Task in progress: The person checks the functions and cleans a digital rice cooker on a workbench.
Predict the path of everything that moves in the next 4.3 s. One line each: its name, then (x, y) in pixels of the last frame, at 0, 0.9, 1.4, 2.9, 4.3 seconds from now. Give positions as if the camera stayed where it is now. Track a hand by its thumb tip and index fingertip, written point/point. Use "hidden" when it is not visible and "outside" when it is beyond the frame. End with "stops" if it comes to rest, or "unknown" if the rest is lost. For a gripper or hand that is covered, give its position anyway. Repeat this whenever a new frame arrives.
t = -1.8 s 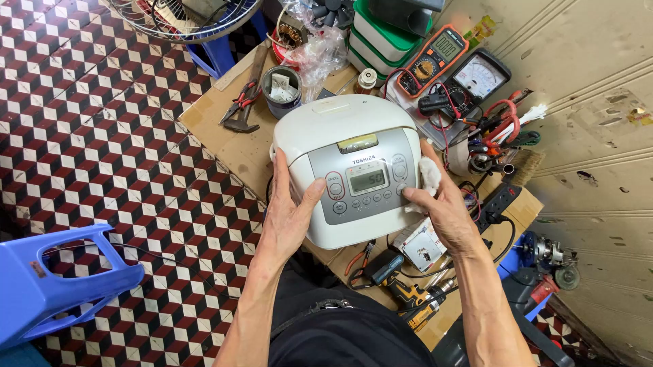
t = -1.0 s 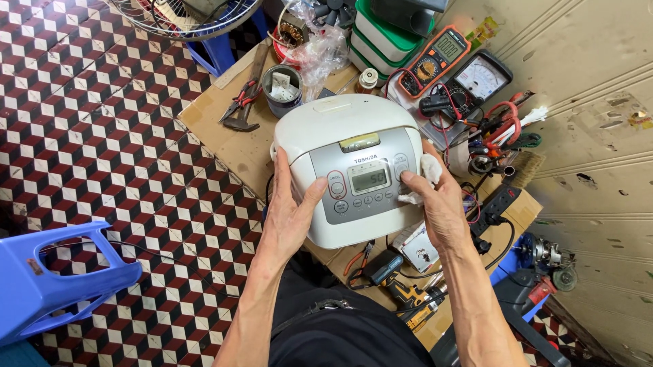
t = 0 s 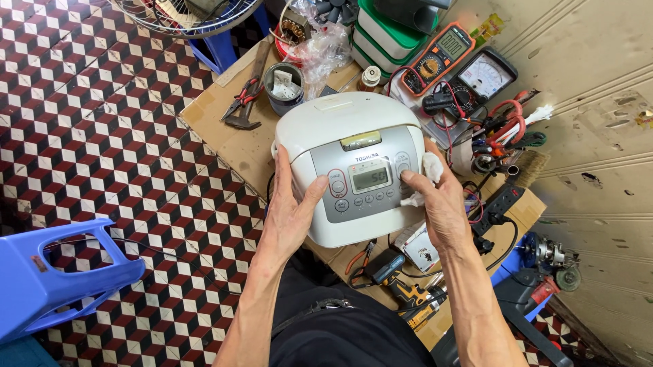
right hand: (404, 177)/(415, 139) (403, 177)/(417, 139) (403, 177)/(417, 140) (403, 178)/(416, 141) (412, 193)/(418, 140)

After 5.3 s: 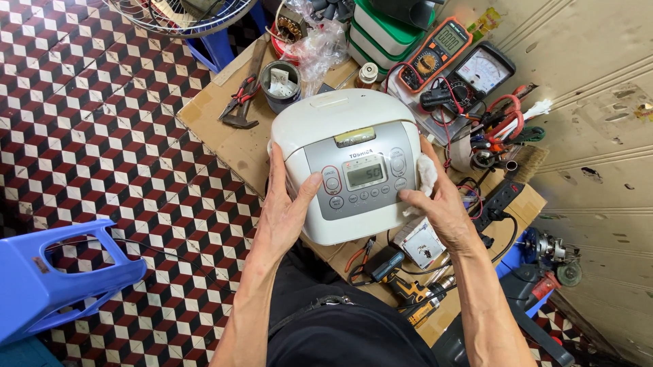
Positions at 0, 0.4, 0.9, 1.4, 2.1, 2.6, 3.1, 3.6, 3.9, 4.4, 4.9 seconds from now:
white cleaning cloth: (426, 175) (423, 174) (423, 174) (423, 174) (427, 176) (426, 175) (425, 174) (418, 176) (417, 176) (414, 177) (410, 178)
right hand: (401, 196)/(421, 140) (387, 195)/(414, 134) (387, 194)/(415, 134) (390, 194)/(416, 135) (402, 187)/(420, 142) (402, 188)/(418, 141) (401, 186)/(418, 138) (378, 197)/(423, 138) (377, 196)/(424, 139) (377, 196)/(424, 139) (372, 199)/(429, 140)

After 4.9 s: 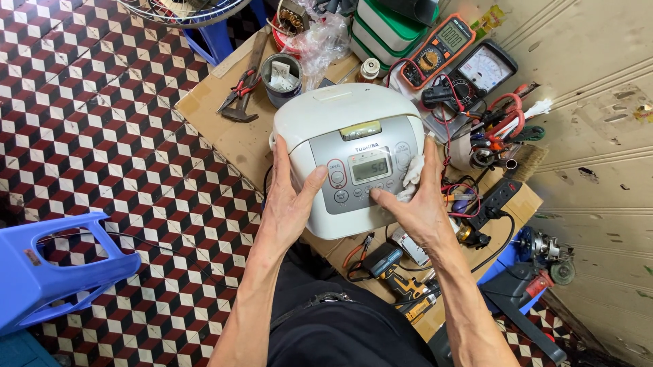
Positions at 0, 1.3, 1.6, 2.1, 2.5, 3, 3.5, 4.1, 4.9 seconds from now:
white cleaning cloth: (413, 174) (411, 176) (412, 175) (412, 176) (412, 175) (415, 171) (416, 172) (415, 171) (426, 164)
left hand: (323, 171)/(276, 136) (357, 202)/(280, 140) (356, 199)/(279, 140) (355, 198)/(277, 139) (355, 198)/(276, 139) (336, 204)/(281, 135) (339, 198)/(280, 135) (338, 179)/(283, 135) (337, 179)/(283, 135)
right hand: (374, 196)/(432, 137) (370, 198)/(428, 140) (375, 195)/(428, 137) (386, 192)/(426, 138) (390, 191)/(425, 138) (404, 181)/(429, 137) (405, 182)/(430, 136) (403, 183)/(428, 137) (422, 168)/(424, 141)

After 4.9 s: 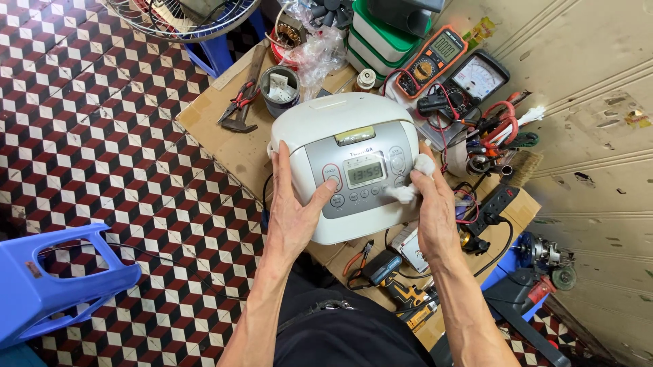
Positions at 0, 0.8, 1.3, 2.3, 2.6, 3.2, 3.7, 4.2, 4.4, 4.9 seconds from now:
left hand: (334, 185)/(280, 143) (333, 184)/(279, 143) (331, 184)/(279, 143) (321, 176)/(279, 142) (321, 176)/(278, 142) (320, 177)/(278, 143) (322, 179)/(277, 143) (331, 185)/(277, 141) stops
right hand: (417, 174)/(418, 147) (405, 189)/(420, 143) (397, 190)/(419, 142) (385, 193)/(417, 138) (385, 192)/(417, 139) (397, 189)/(419, 143) (407, 186)/(420, 144) stops

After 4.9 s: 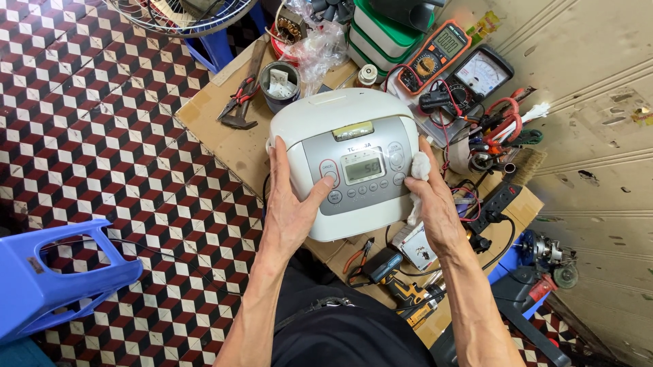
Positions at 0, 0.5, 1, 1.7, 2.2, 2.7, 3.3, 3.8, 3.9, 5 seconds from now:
left hand: (332, 182)/(276, 137) (332, 182)/(276, 139) (332, 182)/(276, 139) (331, 183)/(277, 139) (332, 182)/(277, 139) (331, 183)/(277, 140) (333, 182)/(277, 139) (334, 185)/(279, 140) (335, 185)/(280, 141) (348, 200)/(275, 140)
right hand: (410, 184)/(420, 139) (410, 185)/(420, 141) (392, 190)/(417, 137) (376, 195)/(417, 137) (376, 194)/(416, 133) (374, 194)/(416, 135) (377, 193)/(420, 135) (370, 198)/(426, 137) stops

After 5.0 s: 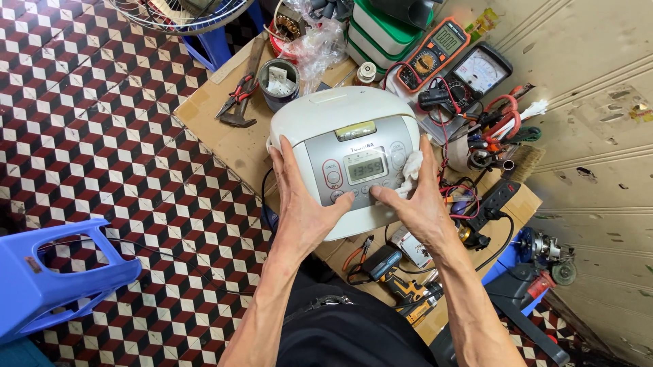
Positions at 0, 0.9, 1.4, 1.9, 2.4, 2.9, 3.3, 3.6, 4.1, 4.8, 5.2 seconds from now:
white Toshiba rice cooker: (347, 162) (346, 160) (347, 157) (348, 155) (350, 154) (353, 154) stops
right hand: (374, 193)/(426, 136) (399, 182)/(424, 135) (405, 181)/(425, 135) (405, 180)/(425, 135) (409, 178)/(424, 135) (412, 176)/(423, 134) stops

